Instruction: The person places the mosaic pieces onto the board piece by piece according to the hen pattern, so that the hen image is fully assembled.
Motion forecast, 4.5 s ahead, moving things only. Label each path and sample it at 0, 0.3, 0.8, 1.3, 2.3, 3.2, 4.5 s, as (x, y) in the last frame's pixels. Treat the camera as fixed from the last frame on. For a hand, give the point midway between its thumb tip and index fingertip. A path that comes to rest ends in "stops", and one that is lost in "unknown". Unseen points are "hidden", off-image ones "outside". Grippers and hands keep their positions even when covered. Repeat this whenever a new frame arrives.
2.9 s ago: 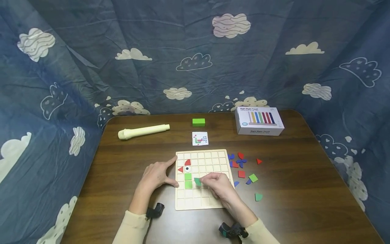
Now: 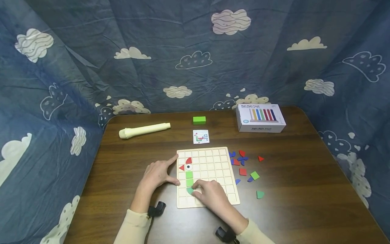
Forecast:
light green square mosaic piece: (255, 176) (255, 176) (255, 176) (255, 176) (253, 170) (207, 183) (195, 190)
right hand: (198, 190) (198, 190) (207, 181) (255, 163) (259, 171) (214, 184) (201, 189)

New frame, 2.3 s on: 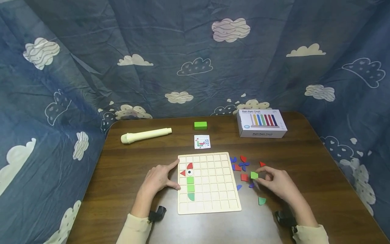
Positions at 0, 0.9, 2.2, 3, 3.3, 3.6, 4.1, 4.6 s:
light green square mosaic piece: (254, 176) (208, 188) (196, 195) stops
right hand: (260, 176) (215, 189) (202, 194) (229, 173) (250, 157) stops

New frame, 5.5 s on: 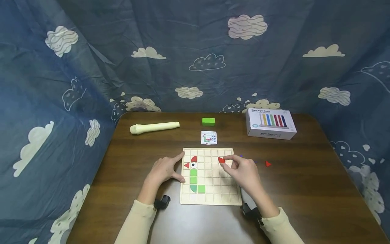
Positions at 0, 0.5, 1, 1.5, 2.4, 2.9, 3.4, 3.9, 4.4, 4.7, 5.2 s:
red quarter-circle mosaic piece: (221, 160) (202, 176) (201, 180) stops
red square mosaic piece: (249, 176) (249, 176) (249, 176) (249, 176) (249, 176) (249, 175) (248, 175) (221, 176) (209, 181) stops
right hand: (227, 162) (208, 177) (207, 178) (206, 179) (247, 164) (256, 173) (256, 174) (229, 176) (216, 180) stops

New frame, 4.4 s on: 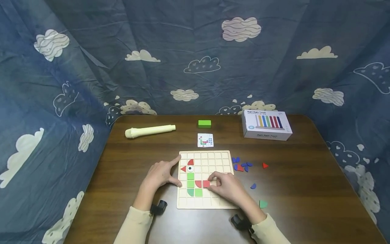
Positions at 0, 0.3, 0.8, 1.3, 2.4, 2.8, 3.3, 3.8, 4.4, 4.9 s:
green quarter-circle mosaic piece: (263, 204) (263, 204) (263, 204) (263, 204) (263, 204) (257, 198) (219, 191) (208, 192) (205, 193) (205, 189)
right hand: (214, 183) (213, 183) (212, 183) (215, 180) (267, 206) (261, 198) (225, 192) (214, 191) (212, 191) (221, 183)

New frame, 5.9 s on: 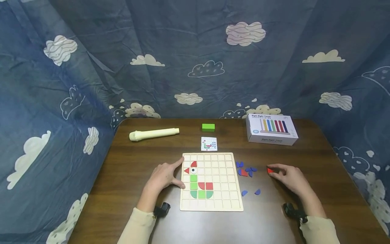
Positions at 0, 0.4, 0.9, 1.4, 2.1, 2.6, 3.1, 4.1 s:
red triangle mosaic piece: (269, 171) (266, 170) (211, 195) (199, 203) stops
right hand: (273, 170) (270, 169) (218, 193) (205, 201) stops

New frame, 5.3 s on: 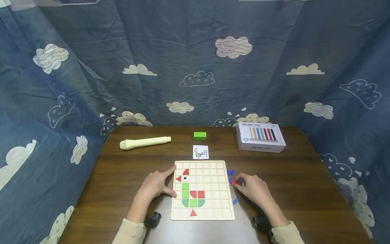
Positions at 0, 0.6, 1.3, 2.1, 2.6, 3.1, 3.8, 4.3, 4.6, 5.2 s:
red quarter-circle mosaic piece: (235, 182) (234, 182) (233, 183) (235, 185) (218, 189) (209, 194) stops
right hand: (240, 181) (239, 180) (238, 182) (239, 184) (223, 190) (213, 193) (211, 193) (192, 204) (191, 203) (211, 184)

